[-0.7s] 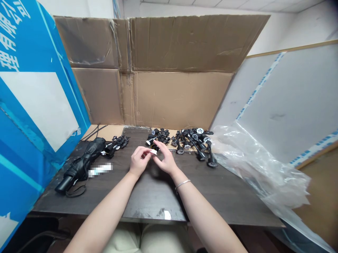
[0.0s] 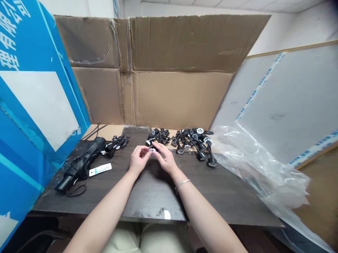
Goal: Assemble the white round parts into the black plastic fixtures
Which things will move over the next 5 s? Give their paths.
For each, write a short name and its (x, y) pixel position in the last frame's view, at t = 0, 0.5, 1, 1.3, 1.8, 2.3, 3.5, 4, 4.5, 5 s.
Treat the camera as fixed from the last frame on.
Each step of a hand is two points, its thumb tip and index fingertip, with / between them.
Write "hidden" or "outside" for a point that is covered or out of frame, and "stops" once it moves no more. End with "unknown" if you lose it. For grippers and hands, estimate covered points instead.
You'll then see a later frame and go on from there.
right hand: (155, 152)/(151, 143) (154, 152)/(150, 145) (154, 152)/(150, 145) (154, 152)/(150, 145) (155, 150)/(151, 145) (154, 150)/(151, 144) (153, 150)/(149, 148) (153, 152)/(150, 151) stops

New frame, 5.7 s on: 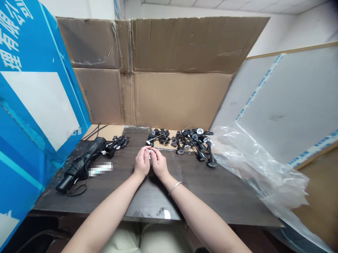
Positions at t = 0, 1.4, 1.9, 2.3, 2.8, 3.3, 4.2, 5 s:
right hand: (151, 152)/(148, 150) (151, 153)/(150, 147) (153, 151)/(151, 149) (153, 151)/(150, 148) (153, 149)/(153, 152) (154, 150)/(150, 150) (148, 153)/(148, 148) (149, 160)/(148, 153)

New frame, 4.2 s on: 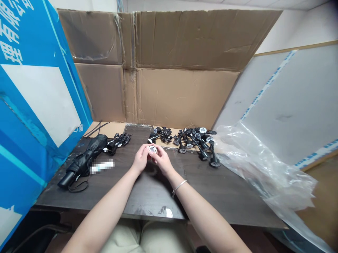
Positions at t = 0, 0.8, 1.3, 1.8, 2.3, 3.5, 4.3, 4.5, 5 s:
black plastic fixture with wired white round part: (153, 150) (155, 154) (153, 156) (153, 156) (152, 156) (190, 137) hidden hidden hidden
left hand: (148, 147)/(153, 147) (153, 151)/(156, 151) (158, 160)/(159, 155) (157, 157)/(156, 156) (151, 149)/(157, 151) (154, 152)/(154, 156) stops
right hand: (149, 151)/(150, 146) (150, 159)/(150, 151) (151, 165)/(146, 157) (150, 163)/(148, 160) (149, 161)/(147, 154) (193, 140)/(190, 134) (153, 144)/(152, 136) (146, 145)/(147, 136) (164, 134)/(164, 132)

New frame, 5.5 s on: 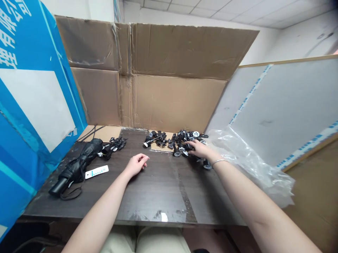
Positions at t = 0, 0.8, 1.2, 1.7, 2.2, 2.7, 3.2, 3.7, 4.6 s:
black plastic fixture with wired white round part: (190, 146) (189, 129) (158, 138) (149, 154) (147, 155) stops
left hand: (149, 157)/(149, 160) (148, 158)/(149, 160) (151, 159)/(145, 146) (146, 160)/(146, 145) (147, 157)/(146, 148) (144, 155)/(141, 146) (145, 157)/(143, 147) (147, 158)/(145, 149) (147, 161)/(148, 151)
right hand: (190, 152)/(185, 144) (195, 126)/(193, 129) (161, 138)/(162, 135) (151, 153)/(150, 148) (150, 158)/(148, 151) (151, 168)/(147, 158) (148, 162)/(149, 159) (151, 155)/(151, 157) (149, 157)/(153, 161)

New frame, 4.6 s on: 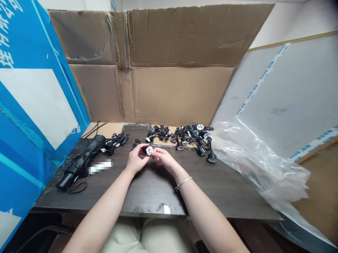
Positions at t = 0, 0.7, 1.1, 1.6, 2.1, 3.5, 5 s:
left hand: (149, 155)/(149, 145) (150, 155)/(149, 146) (148, 150)/(148, 145) (146, 148)/(149, 144) (147, 147)/(151, 144) (147, 147)/(148, 148) (146, 150)/(148, 156)
right hand: (150, 151)/(154, 156) (150, 151)/(154, 156) (149, 150)/(151, 150) stops

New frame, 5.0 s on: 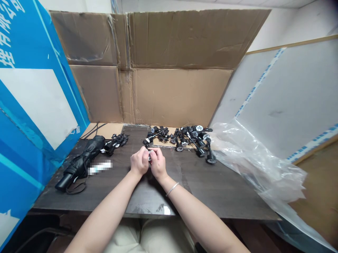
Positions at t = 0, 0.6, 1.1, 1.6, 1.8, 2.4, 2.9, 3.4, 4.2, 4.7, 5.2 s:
left hand: (146, 151)/(148, 157) (147, 148)/(148, 156) (149, 150)/(150, 157) (145, 149)/(148, 157) (145, 149)/(143, 151) (147, 150)/(150, 148) (149, 151)/(154, 149) (146, 148)/(153, 146) (150, 151)/(154, 150) (145, 148)/(151, 145) (147, 153)/(150, 142)
right hand: (151, 151)/(149, 151) (150, 150)/(149, 150) (154, 147)/(151, 145) (150, 153)/(148, 145) (149, 154)/(147, 148) (150, 156)/(150, 150) (151, 155)/(150, 151) (147, 157)/(149, 148) (149, 158)/(148, 151) (147, 157)/(147, 146) (149, 154)/(149, 148)

